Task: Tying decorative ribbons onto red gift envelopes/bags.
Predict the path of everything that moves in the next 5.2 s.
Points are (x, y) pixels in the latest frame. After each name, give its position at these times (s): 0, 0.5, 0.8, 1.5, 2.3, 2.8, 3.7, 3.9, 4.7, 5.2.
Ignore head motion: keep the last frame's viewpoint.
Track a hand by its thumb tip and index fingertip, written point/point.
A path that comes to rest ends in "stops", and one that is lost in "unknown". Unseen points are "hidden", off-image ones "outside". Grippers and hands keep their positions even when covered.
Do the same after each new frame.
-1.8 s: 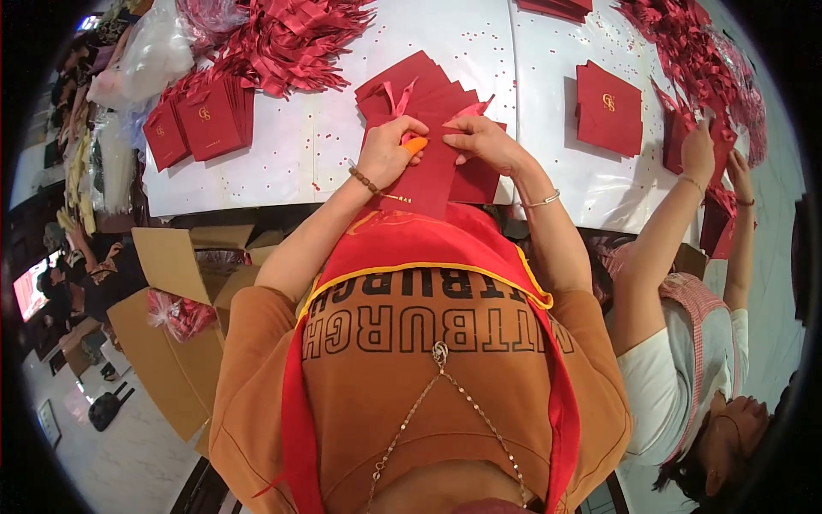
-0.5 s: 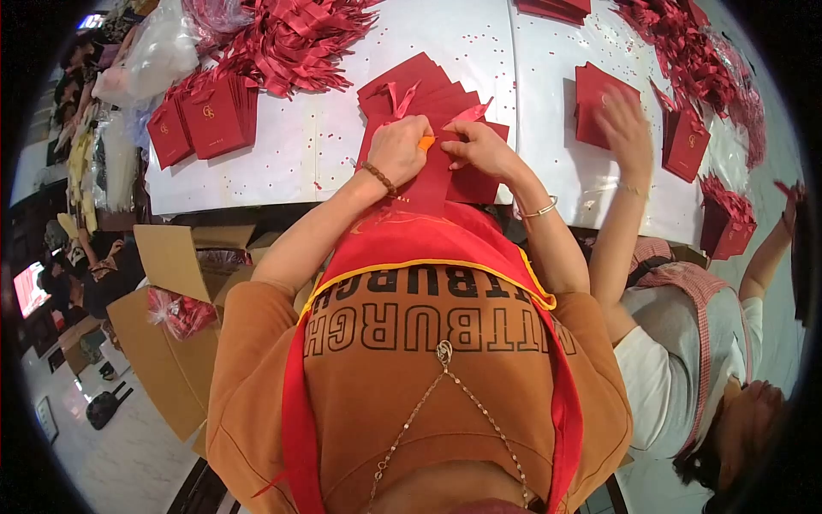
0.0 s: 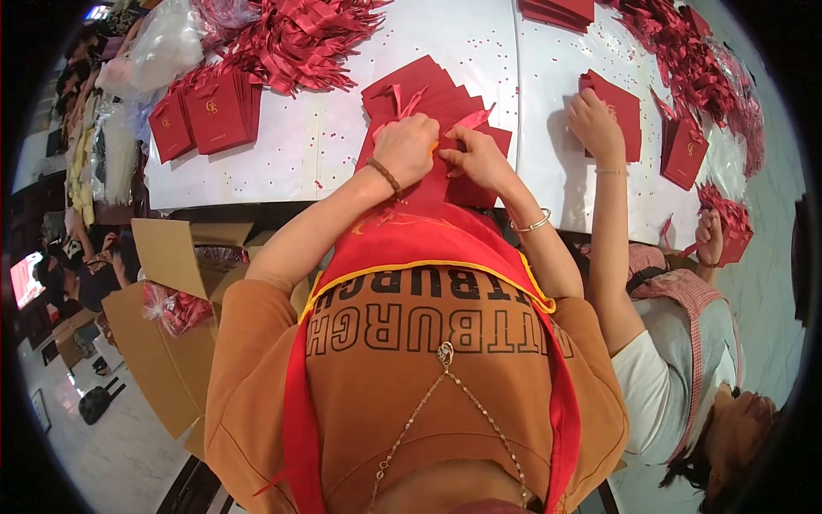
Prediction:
red gift bag with gold logo: (421, 184) (422, 186) (421, 194) (398, 175) (392, 170) (399, 170) (364, 162) (297, 167) (282, 166) (282, 166)
red gift bag with gold logo: hidden hidden hidden hidden hidden hidden (467, 172) (467, 172) (446, 173) (427, 153)
red satin ribbon: (406, 105) (401, 104) (401, 112) (385, 169) (387, 161) (391, 162) (370, 118) (296, 128) (277, 135) (277, 135)
left hand: (429, 142)/(429, 139) (430, 144)/(432, 139) (430, 146)/(430, 143) (419, 134)/(409, 140) (401, 99)/(405, 85) (425, 101)/(414, 113) (342, 135)/(331, 113) (273, 153)/(260, 139) (357, 87)/(356, 83) (349, 81)/(352, 78)
right hand: (443, 152)/(444, 142) (443, 150)/(443, 140) (446, 149)/(447, 138) (431, 148)/(430, 136) (430, 147)/(431, 132) (425, 154)/(440, 114) (393, 120)/(405, 108) (408, 114)/(414, 97) (463, 148)/(469, 134) (436, 119)/(436, 106)

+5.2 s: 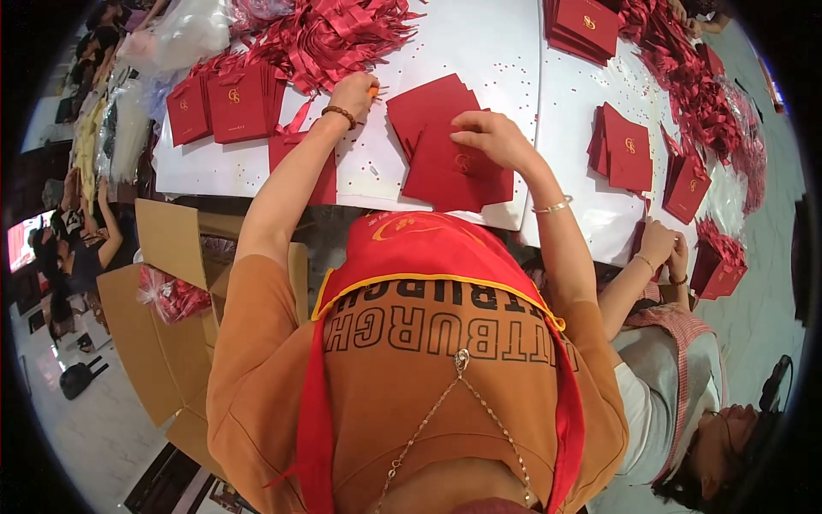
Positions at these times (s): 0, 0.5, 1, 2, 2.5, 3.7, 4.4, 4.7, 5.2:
red satin ribbon: (370, 87) (382, 102) (380, 118) stops
left hand: (376, 88)/(379, 85) (426, 131)/(426, 125) (439, 142)/(437, 137) (436, 144)/(435, 141) (436, 144)/(436, 143) (430, 144)/(430, 142) (436, 142)/(438, 139) stops
right hand: (460, 136)/(460, 124) (450, 139)/(448, 134) (451, 148)/(450, 137) stops

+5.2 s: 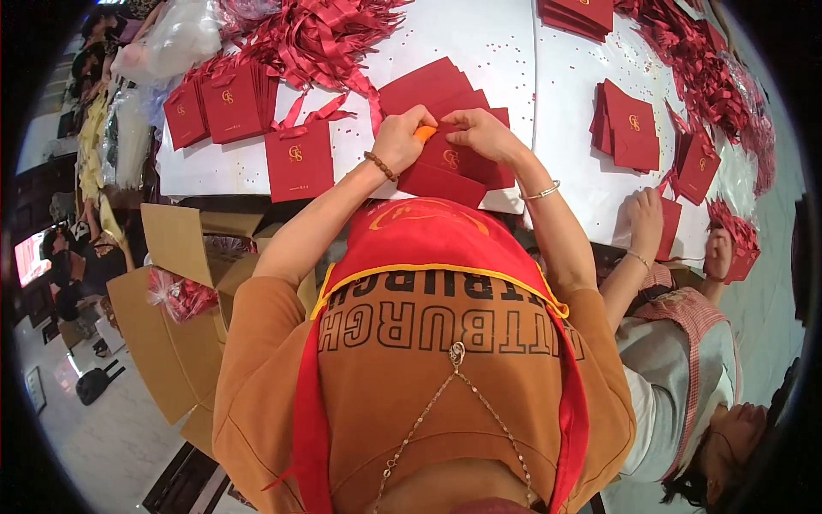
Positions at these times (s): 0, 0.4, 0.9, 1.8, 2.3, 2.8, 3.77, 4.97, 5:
red satin ribbon: (375, 108) (375, 110) (378, 114) (392, 160) (392, 147) (396, 143) (414, 166) (437, 101) (437, 101)
left hand: (431, 128)/(432, 124) (433, 133)/(435, 128) (432, 133)/(436, 122) (420, 143)/(413, 143) (374, 69)/(369, 75) (378, 105)/(371, 101) (446, 115)/(456, 113) (458, 132)/(459, 129) (459, 131)/(460, 128)
right hand: (448, 138)/(442, 123) (448, 137)/(442, 124) (447, 138)/(442, 125) (432, 155)/(436, 148) (448, 131)/(454, 124) (447, 127)/(449, 123) (485, 149)/(490, 136) (472, 147)/(469, 130) (472, 147)/(469, 130)

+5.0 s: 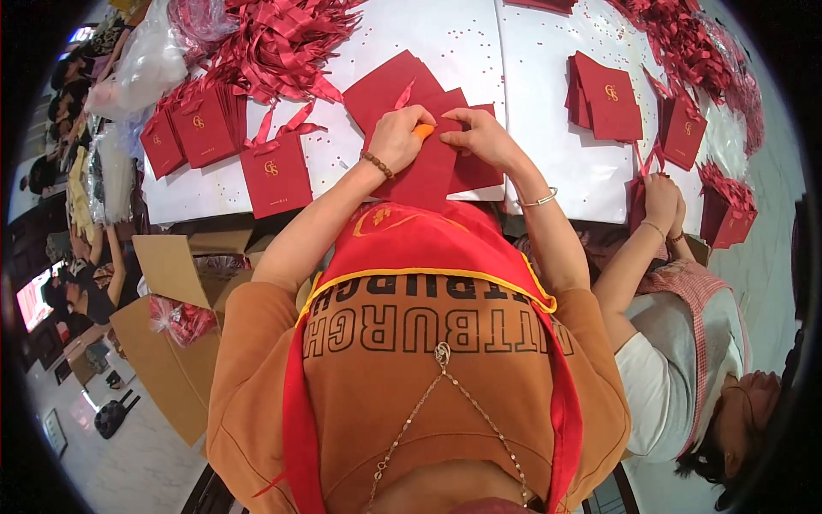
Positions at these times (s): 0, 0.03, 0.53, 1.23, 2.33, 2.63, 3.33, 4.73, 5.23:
red gift bag with gold logo: (421, 167) (421, 167) (419, 169) (397, 170) (385, 166) (393, 163) (434, 150) (433, 158) (433, 159)
red satin ribbon: (403, 98) (404, 98) (407, 95) (378, 160) (394, 141) (413, 121) (447, 93) stops
red satin ribbon: hidden hidden hidden hidden hidden hidden (317, 84) (337, 109) (340, 113)
left hand: (429, 126)/(429, 123) (429, 125)/(430, 122) (429, 126)/(431, 118) (418, 118)/(412, 123) (393, 55)/(395, 60) (380, 58)/(395, 58) (350, 94)/(351, 89) (405, 125)/(401, 121) (416, 124)/(416, 118)
right hand: (444, 139)/(440, 122) (444, 139)/(440, 122) (445, 138)/(447, 122) (430, 140)/(427, 128) (418, 152)/(420, 124) (430, 155)/(435, 128) (463, 131)/(473, 117) (431, 127)/(433, 111) (429, 126)/(429, 108)

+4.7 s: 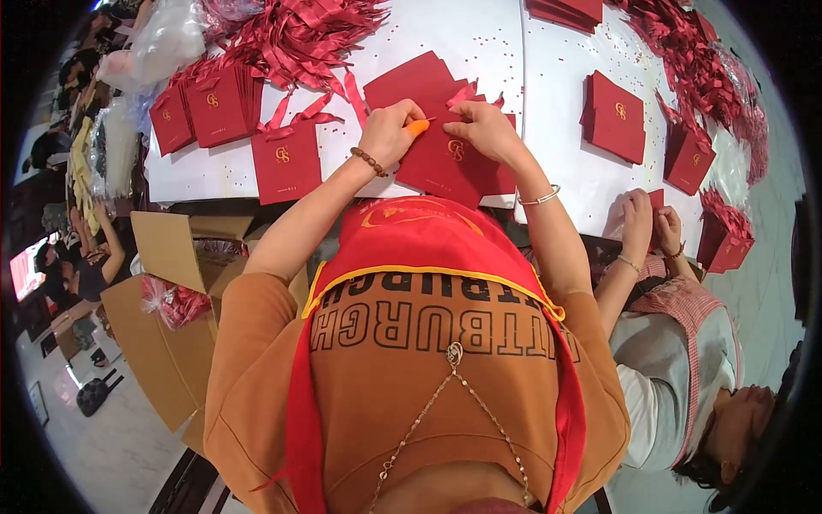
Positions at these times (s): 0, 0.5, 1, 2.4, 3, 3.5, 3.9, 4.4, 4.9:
red satin ribbon: (356, 100) (359, 105) (360, 108) (358, 103) (385, 154) (380, 128) (374, 125) (422, 141) (417, 134)
left hand: (423, 124)/(419, 119) (434, 124)/(434, 118) (437, 130)/(437, 126) (438, 125)/(433, 115) (428, 133)/(418, 128) (355, 76)/(343, 84) (361, 70)/(358, 68) (451, 117)/(450, 88) (446, 98)/(446, 91)
right hand: (448, 129)/(451, 113) (447, 127)/(447, 110) (450, 129)/(447, 111) (446, 135)/(446, 120) (433, 148)/(437, 138) (444, 134)/(451, 124) (444, 128)/(447, 118) (480, 147)/(486, 127) (481, 141)/(484, 132)

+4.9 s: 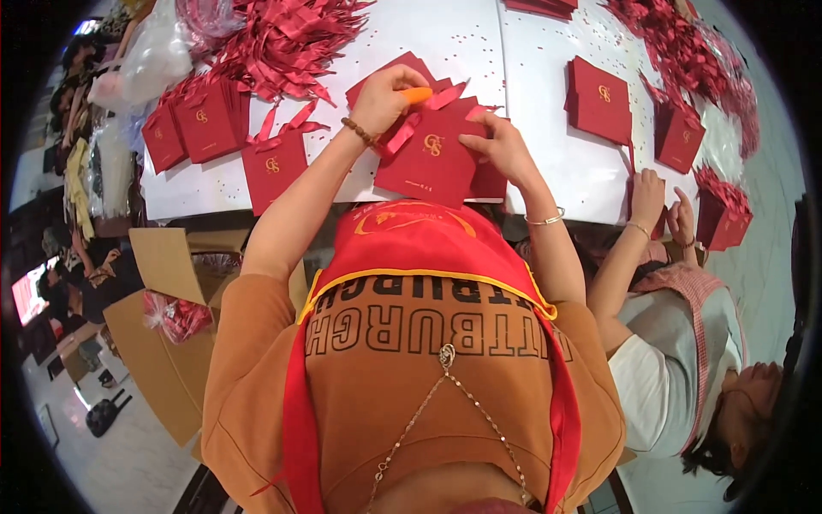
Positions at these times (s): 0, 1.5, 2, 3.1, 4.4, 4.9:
red gift bag with gold logo: (429, 154) (434, 173) (433, 183) (436, 173) (432, 182) (412, 167)
red satin ribbon: (401, 134) (469, 118) (474, 119) (472, 118) (471, 115) (415, 135)
left hand: (427, 96)/(427, 90) (446, 135)/(451, 125) (456, 137)/(459, 128) (447, 137)/(456, 125) (453, 137)/(457, 125) (440, 128)/(432, 129)
right hand: (465, 136)/(468, 128) (461, 145)/(463, 132) (467, 145)/(469, 136) (466, 146)/(465, 133) (465, 148)/(461, 129) (451, 145)/(455, 128)

